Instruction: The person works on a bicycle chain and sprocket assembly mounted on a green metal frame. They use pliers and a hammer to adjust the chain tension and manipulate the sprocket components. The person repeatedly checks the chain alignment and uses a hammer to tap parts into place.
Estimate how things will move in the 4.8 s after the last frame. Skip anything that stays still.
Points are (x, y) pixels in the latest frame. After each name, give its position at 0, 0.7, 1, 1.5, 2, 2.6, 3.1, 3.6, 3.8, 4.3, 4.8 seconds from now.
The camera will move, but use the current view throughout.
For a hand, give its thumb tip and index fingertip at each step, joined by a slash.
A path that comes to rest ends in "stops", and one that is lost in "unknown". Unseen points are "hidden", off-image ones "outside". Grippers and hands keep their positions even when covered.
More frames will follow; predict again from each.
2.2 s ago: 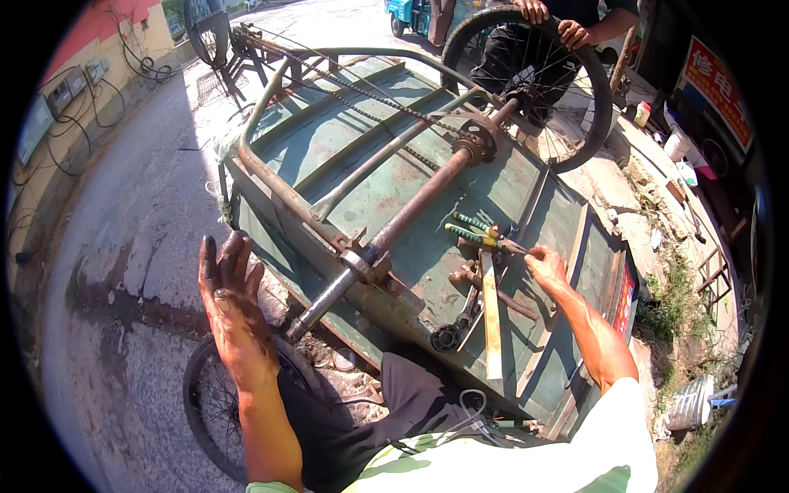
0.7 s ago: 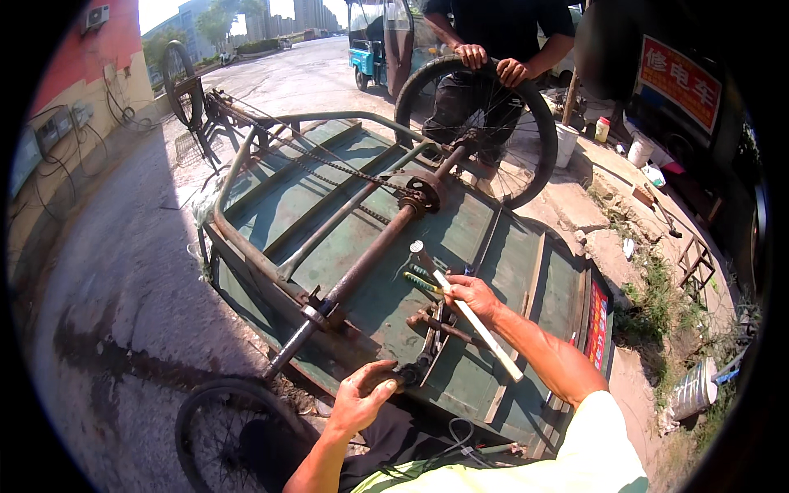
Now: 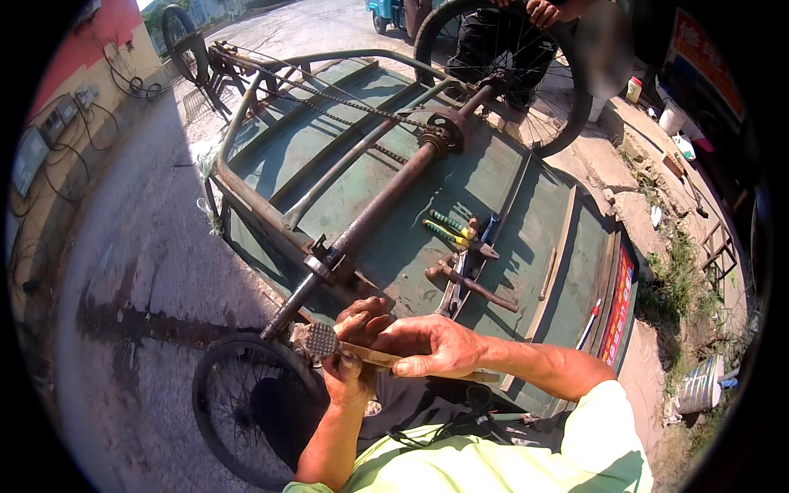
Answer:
claw hammer with wooden handle: (351, 351) (304, 365) (293, 376) (281, 387) (275, 388) (275, 390) (276, 386) (301, 385) (302, 387) (297, 379) (253, 361)
long steel hex bolt: (547, 274) hidden hidden hidden hidden hidden (547, 274) (554, 282) (555, 286) (558, 289) (409, 201)
left hand: (346, 358)/(360, 311) (299, 360)/(298, 343) (295, 371)/(293, 352) (284, 381)/(282, 363) (277, 383)/(276, 365) (280, 385)/(277, 367) (289, 384)/(288, 364) (303, 387)/(300, 368) (301, 387)/(298, 371) (291, 379)/(291, 365) (245, 363)/(244, 347)
right hand: (397, 370)/(376, 348) (459, 281)/(457, 264) (483, 257)/(483, 243) (476, 233)/(478, 226) (501, 224)/(495, 215) (479, 264)/(477, 256) (555, 276)/(552, 268) (556, 283)/(557, 270) (557, 286)/(554, 269) (561, 288)/(562, 279) (408, 234)/(398, 223)

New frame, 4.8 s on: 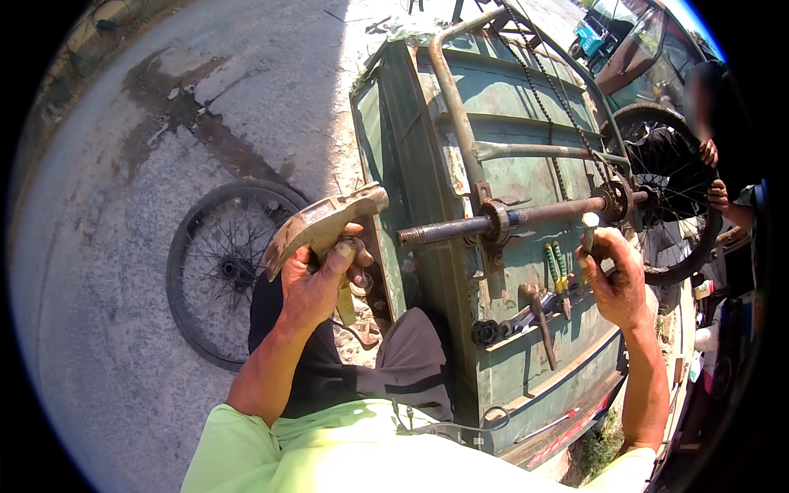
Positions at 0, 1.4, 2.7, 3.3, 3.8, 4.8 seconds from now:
claw hammer with wooden handle: (330, 240) (327, 210) (273, 211) (338, 232) (305, 249) (312, 300)
long steel hex bolt: (589, 234) (430, 199) (431, 209) (435, 216) (389, 243) (402, 242)
left hand: (348, 245)/(356, 226) (342, 215)/(353, 213) (274, 215)/(306, 205) (350, 242)/(359, 235) (309, 238)/(318, 239) (309, 286)/(317, 282)
right hand: (582, 260)/(585, 247) (451, 209)/(443, 194) (457, 219)/(445, 201) (457, 226)/(446, 207) (423, 251)/(413, 229) (425, 253)/(423, 229)

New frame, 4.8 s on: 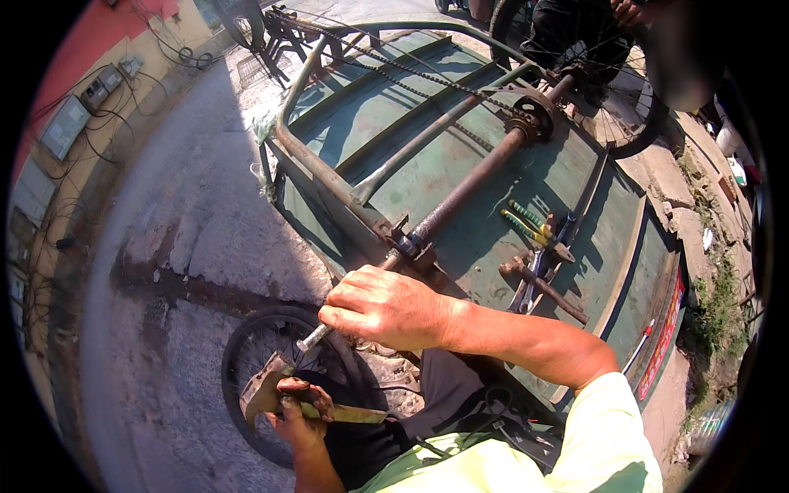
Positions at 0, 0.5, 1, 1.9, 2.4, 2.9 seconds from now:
claw hammer with wooden handle: (296, 403) (281, 409) (314, 387) (309, 387) (316, 383) (302, 392)
long steel hex bolt: (320, 333) (332, 326) (337, 321) (336, 318) (339, 317) (340, 312)
left hand: (284, 397)/(296, 387) (265, 404)/(283, 389) (292, 391)/(309, 381) (297, 376)/(313, 374) (298, 373)/(318, 375) (274, 381)/(303, 380)
right hand: (350, 327)/(329, 313) (362, 316)/(340, 305) (359, 310)/(339, 301) (361, 308)/(340, 298) (361, 303)/(340, 295) (366, 303)/(342, 295)

